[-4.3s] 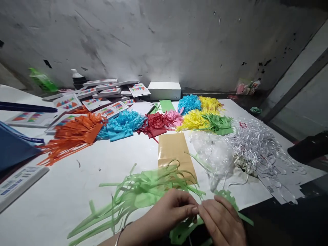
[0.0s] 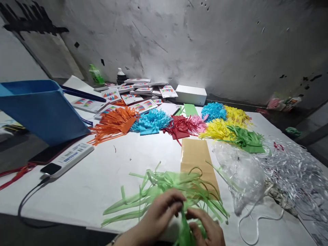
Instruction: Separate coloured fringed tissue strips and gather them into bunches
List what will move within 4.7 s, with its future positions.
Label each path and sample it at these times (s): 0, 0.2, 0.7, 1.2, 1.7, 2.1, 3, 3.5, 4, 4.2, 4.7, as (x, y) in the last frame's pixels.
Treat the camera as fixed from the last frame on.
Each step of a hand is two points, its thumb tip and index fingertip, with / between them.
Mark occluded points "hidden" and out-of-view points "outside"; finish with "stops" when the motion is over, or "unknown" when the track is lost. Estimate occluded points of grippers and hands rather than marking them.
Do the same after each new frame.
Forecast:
light green tissue tassel: (184, 231) (127, 200) (117, 180) stops
light green fringed tissue sheet: (167, 187) (167, 187) (174, 190) (175, 192) (175, 188) (170, 186) (172, 199) (173, 204) (170, 200) (171, 199) (169, 205)
left hand: (176, 199)/(180, 199) (132, 154)/(137, 151) (165, 188)/(168, 176) (172, 224)/(176, 205) (171, 215)/(176, 200) (153, 183)/(159, 176) (165, 223)/(170, 212) (158, 208)/(162, 212) (157, 192)/(156, 200) (157, 192)/(156, 199) (163, 207)/(164, 211)
right hand: (194, 221)/(190, 209) (181, 216)/(176, 202) (178, 221)/(174, 208) (194, 216)/(191, 204) (186, 223)/(177, 211) (185, 222)/(176, 212) (183, 223)/(179, 211) (188, 214)/(184, 214) (185, 187)/(184, 193) (184, 198)/(178, 191) (176, 213)/(169, 207)

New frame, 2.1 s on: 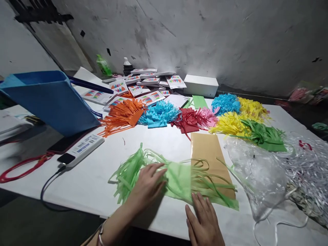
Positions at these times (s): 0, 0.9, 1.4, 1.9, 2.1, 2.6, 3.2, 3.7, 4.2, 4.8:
light green fringed tissue sheet: (179, 181) (181, 194) (181, 199) (178, 194) (177, 194) (176, 200) (179, 200) (180, 201) (175, 200) (174, 203)
left hand: (162, 178)/(168, 171) (175, 218)/(180, 208) (168, 202)/(172, 207) (166, 186)/(165, 193) (166, 186)/(165, 193) (172, 202)/(174, 207) (168, 191)/(165, 196) (173, 198)/(175, 202) (169, 196)/(171, 201) (172, 201)/(174, 208)
right hand: (195, 218)/(186, 207) (193, 220)/(189, 208) (199, 212)/(194, 212) (195, 183)/(194, 189) (194, 196)/(188, 188) (187, 210)/(179, 204) (193, 198)/(191, 197) (193, 206)/(193, 199) (181, 208)/(174, 202) (182, 210)/(176, 207)

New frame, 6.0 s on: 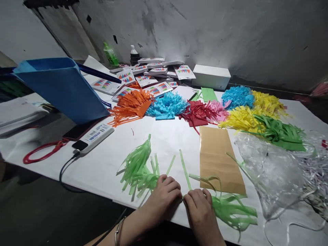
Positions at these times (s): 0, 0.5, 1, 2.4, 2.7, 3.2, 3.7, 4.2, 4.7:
light green fringed tissue sheet: (183, 197) (188, 198) (189, 201) hidden hidden hidden (248, 238) (227, 239) (220, 238)
left hand: (180, 195)/(180, 199) (176, 191)/(178, 194) (184, 196)/(187, 201) (276, 161)/(270, 163) (273, 163)/(269, 157) (279, 178)/(271, 179) (217, 202)/(218, 202) (201, 214)/(215, 215) (200, 213)/(209, 207)
right hand: (190, 201)/(184, 202) (201, 195)/(198, 197) (194, 206)/(188, 201) unknown

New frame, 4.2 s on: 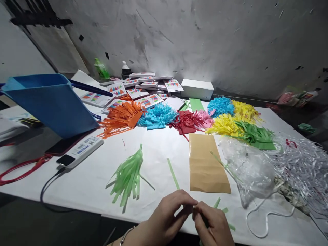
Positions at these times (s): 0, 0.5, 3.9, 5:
light green fringed tissue sheet: (202, 217) (199, 221) (128, 172) (128, 172)
dark red fringed tissue stack: (186, 122) (186, 122) (199, 186) (188, 117)
left hand: (189, 211)/(198, 208) (188, 211)/(195, 204) (191, 158)/(185, 163) (227, 135)/(228, 131)
right hand: (196, 211)/(197, 225) (195, 216)/(193, 224) (253, 187)/(251, 180) unknown

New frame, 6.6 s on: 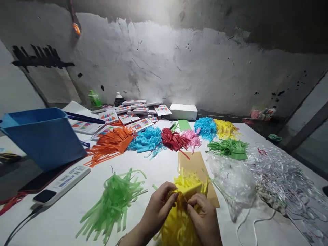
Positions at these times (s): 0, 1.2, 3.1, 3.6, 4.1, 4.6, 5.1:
yellow fringed tissue stack: (183, 208) (184, 212) hidden (206, 130) (205, 138) stops
yellow fringed tissue sheet: hidden hidden hidden hidden (220, 198) (188, 223) (184, 241)
left hand: (178, 194)/(179, 194) (182, 199)/(183, 203) unknown
right hand: (186, 202)/(189, 211) (193, 208)/(188, 210) unknown

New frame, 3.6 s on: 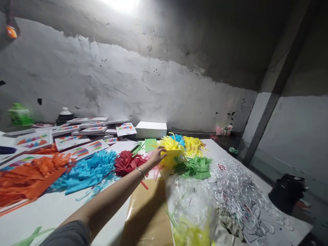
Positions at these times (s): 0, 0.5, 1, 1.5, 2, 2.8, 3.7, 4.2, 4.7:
yellow fringed tissue stack: (171, 152) (171, 161) stops
left hand: (170, 149)/(169, 147) outside outside outside outside outside outside outside outside

